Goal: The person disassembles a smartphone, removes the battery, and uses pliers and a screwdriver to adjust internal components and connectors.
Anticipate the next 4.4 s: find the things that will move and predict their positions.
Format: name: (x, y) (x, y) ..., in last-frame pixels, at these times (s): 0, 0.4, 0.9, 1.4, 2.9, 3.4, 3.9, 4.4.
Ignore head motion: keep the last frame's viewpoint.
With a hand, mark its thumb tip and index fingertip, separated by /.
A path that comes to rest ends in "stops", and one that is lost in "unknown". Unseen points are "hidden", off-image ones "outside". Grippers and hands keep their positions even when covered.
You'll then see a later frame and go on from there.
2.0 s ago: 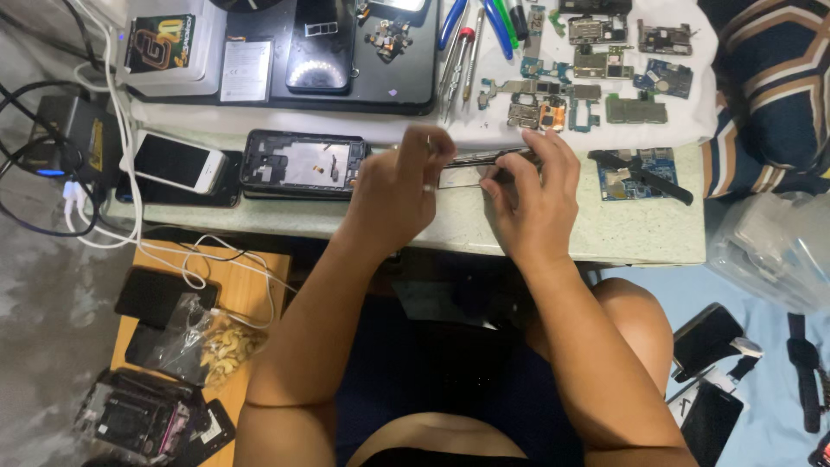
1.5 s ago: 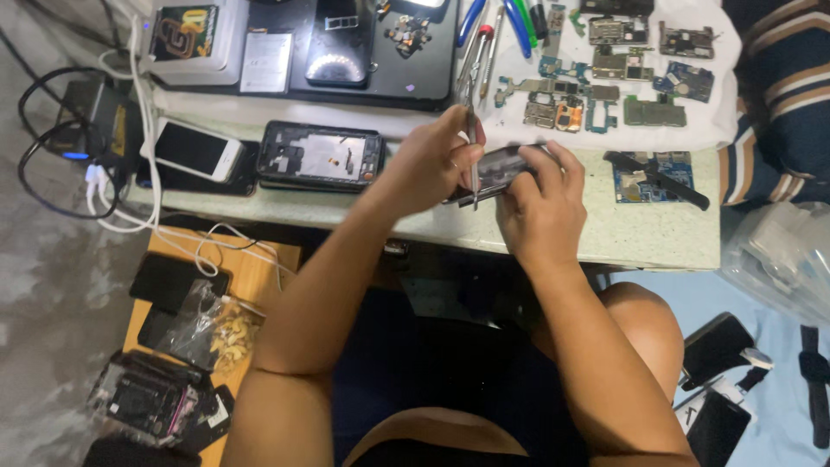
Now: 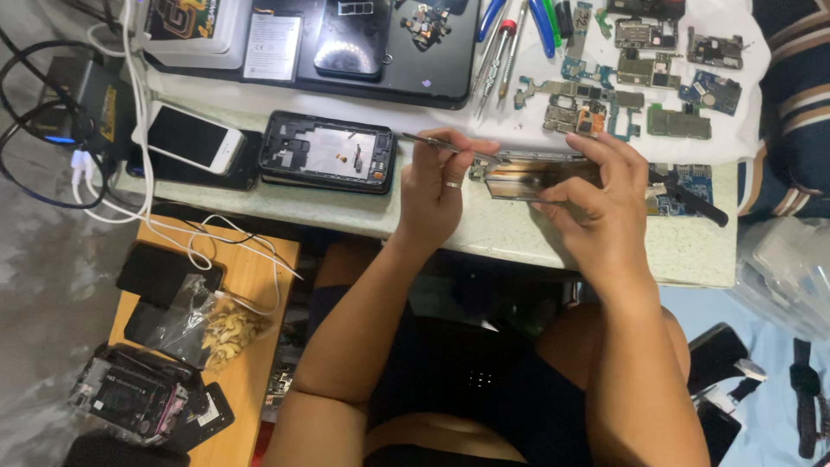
silver phone chassis with orange ribbon: (538, 169) (535, 166) (540, 170) (544, 171) (520, 138) (512, 129) (533, 152) (520, 205)
flat silver phone battery: (521, 185) (520, 189) (520, 196) (522, 197) (516, 188) (532, 197) (551, 211) (596, 213)
metal tweezers: (444, 145) (452, 144) (456, 142) (456, 145) (417, 152) (424, 142) (438, 146) (461, 151)
narrow orange flex cable: hidden hidden hidden hidden hidden (490, 145) (510, 166) (506, 207)
left hand: (467, 150)/(461, 142) (468, 146)/(461, 140) (469, 144)/(460, 137) (473, 148)/(464, 140) (438, 151)/(432, 148) (417, 138)/(411, 129) (436, 140)/(432, 132) (468, 154)/(467, 149)
right hand: (537, 211)/(546, 199) (542, 216)/(550, 207) (539, 226)/(548, 218) (542, 225)/(546, 218) (528, 200)/(531, 155) (544, 198)/(540, 165) (591, 182)/(578, 186) (640, 159)/(625, 170)

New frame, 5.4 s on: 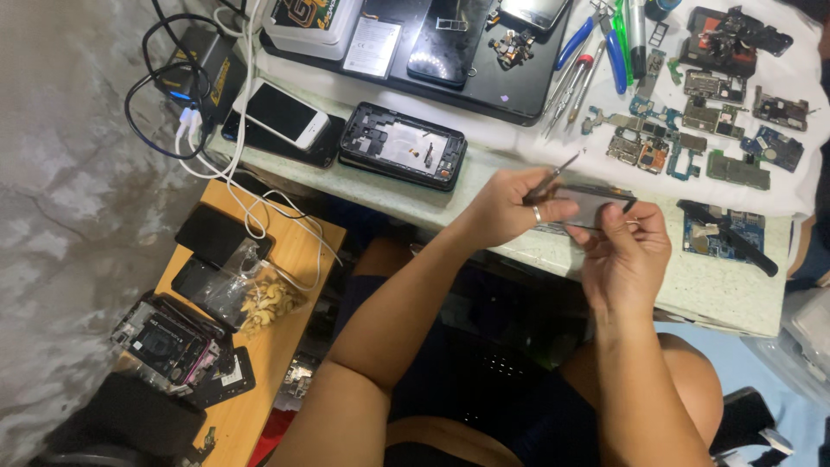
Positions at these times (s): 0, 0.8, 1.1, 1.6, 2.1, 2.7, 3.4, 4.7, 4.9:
silver phone chassis with orange ribbon: (590, 191) (590, 191) (590, 191) (590, 191) (599, 203) (712, 169) (654, 184) (632, 179) (645, 175)
flat silver phone battery: (590, 209) (369, 45) (380, 46) stops
metal tweezers: (550, 178) (367, 95) (386, 82) (456, 140) (531, 202) hidden hidden (590, 224) (592, 249)
narrow orange flex cable: hidden (560, 212) (560, 212) (560, 212) (554, 213) (633, 192) (629, 206) (612, 214) (628, 211)
left hand: (567, 213)/(558, 202) (352, 72)/(356, 45) (359, 63)/(361, 65) (398, 88)/(396, 79) (514, 240)/(518, 181) (594, 236)/(580, 156) (607, 177)/(623, 150) (608, 185)/(613, 176) (612, 204)/(618, 189)
right hand: (614, 206)/(619, 210) (681, 199)/(677, 197) (673, 194)/(670, 196) (713, 194)/(712, 193) (711, 196)/(710, 195) (807, 217)/(760, 160) (686, 194)/(618, 170) (668, 188)/(611, 178) (687, 188)/(617, 174)

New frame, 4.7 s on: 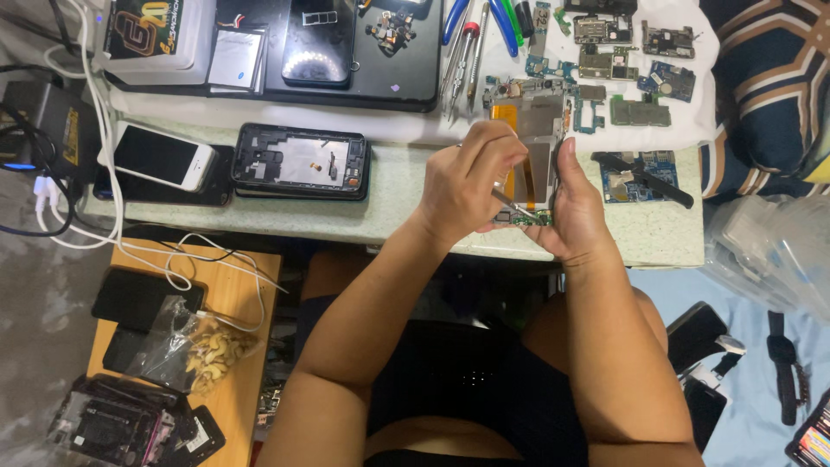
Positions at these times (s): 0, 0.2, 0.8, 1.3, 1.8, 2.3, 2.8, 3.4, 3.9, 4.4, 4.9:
silver phone chassis with orange ribbon: (532, 153) (541, 147) (554, 138) (555, 128) (559, 137) (563, 144) (554, 146) (553, 157) (546, 161) (564, 157) (556, 156)
metal tweezers: (508, 201) (516, 228) (514, 200) (518, 222) (514, 208) (416, 141) (444, 140) (477, 139) (470, 153) (444, 176) hidden
narrow orange flex cable: (529, 182) (535, 187) (536, 172) (533, 188) (492, 164) (450, 140) (305, 159) (295, 160) stops
left hand: (517, 156)/(517, 148) (524, 176)/(524, 162) (538, 177)/(544, 144) (525, 187)/(529, 184) (524, 171)/(522, 168) (455, 127)/(452, 116) (284, 146)/(279, 148) (513, 132)/(521, 91) (511, 143)/(518, 111) (446, 139)/(457, 151) (495, 185)/(515, 169)
right hand: (576, 141)/(522, 141) (592, 138)/(526, 136) (554, 170)/(534, 151) (556, 165)/(542, 160) (549, 163)/(537, 144) (563, 158)/(527, 136) (555, 158)/(518, 139) (591, 145)/(515, 141) (594, 145)/(511, 145) (617, 147)/(524, 142) (610, 144)/(527, 133)

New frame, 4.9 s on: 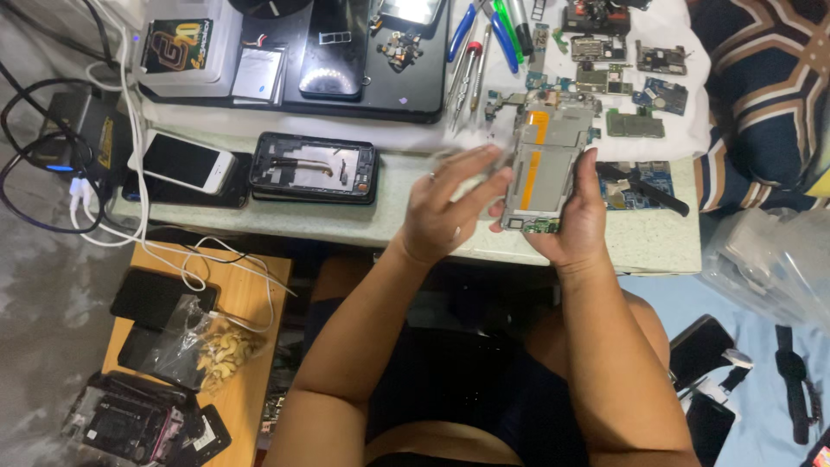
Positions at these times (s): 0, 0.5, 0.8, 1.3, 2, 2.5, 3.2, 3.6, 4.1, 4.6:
silver phone chassis with orange ribbon: (549, 161) (546, 162) (541, 164) (518, 174) (510, 177) (516, 172) (521, 163) (519, 167) stops
metal tweezers: hidden hidden hidden (457, 184) (457, 181) (454, 165) (484, 185) (484, 179) (465, 177) (477, 186)
left hand: (489, 187)/(507, 171) (495, 198)/(508, 172) (482, 189)/(491, 163) (479, 151)/(464, 140) (477, 151)/(466, 149) (477, 145)/(470, 141) (495, 169)/(499, 147) (494, 172)/(496, 157) (487, 153)/(478, 125) (485, 171)/(479, 154)
right hand: (601, 152)/(523, 141) (597, 154)/(538, 133) (593, 153)/(531, 136) (562, 171)/(510, 158) (557, 150)/(491, 158) (559, 148)/(495, 157) (580, 148)/(512, 144) (584, 149)/(503, 152) (574, 154)/(498, 158) (566, 151)/(499, 156)

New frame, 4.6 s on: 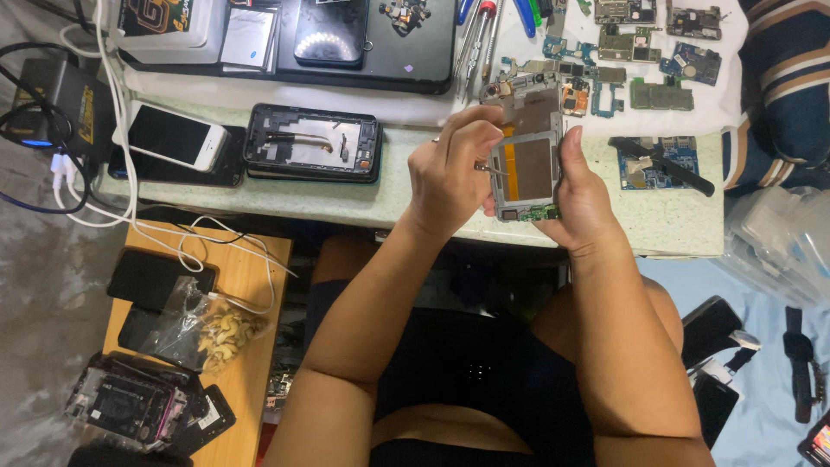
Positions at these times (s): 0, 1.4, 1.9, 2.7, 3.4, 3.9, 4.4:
silver phone chassis with orange ribbon: (525, 145) (567, 136) (564, 134) (568, 136) (569, 134) (583, 131) (640, 113)
metal tweezers: (485, 166) (469, 187) (470, 185) (458, 184) (461, 190) (426, 156) (492, 146)
left hand: (494, 149)/(488, 131) (458, 178)/(484, 159) (499, 170)/(498, 172) (484, 162)/(489, 167) (505, 200)/(504, 184) (472, 143)/(465, 122) (479, 160)/(479, 142)
right hand: (583, 127)/(508, 132) (632, 129)/(538, 116) (613, 130)/(540, 115) (618, 129)/(545, 115) (616, 128)/(543, 115) (639, 130)/(560, 108) (711, 130)/(620, 99)

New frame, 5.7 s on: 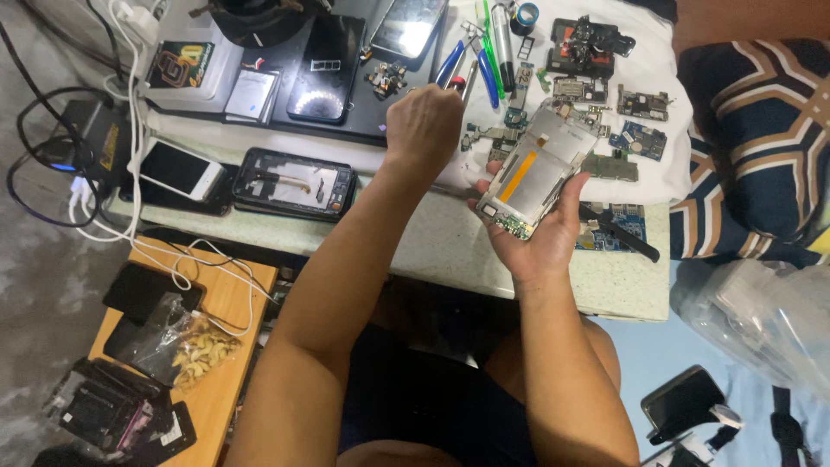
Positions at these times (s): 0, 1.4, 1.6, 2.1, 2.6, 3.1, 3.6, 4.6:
silver phone chassis with orange ribbon: (539, 170) (523, 169) stops
red-capped precision screwdriver: (455, 91) (439, 217) (446, 227) (443, 227) (455, 228) (461, 235) hidden hidden
left hand: (446, 105)/(449, 117) (452, 227)/(433, 192) (452, 234)/(450, 218) (450, 235)/(452, 218) (456, 233)/(459, 220) (470, 244)/(468, 236) (466, 235)/(471, 229) (470, 227)/(465, 206)
right hand: (593, 178)/(522, 151) (568, 173)/(503, 153) stops

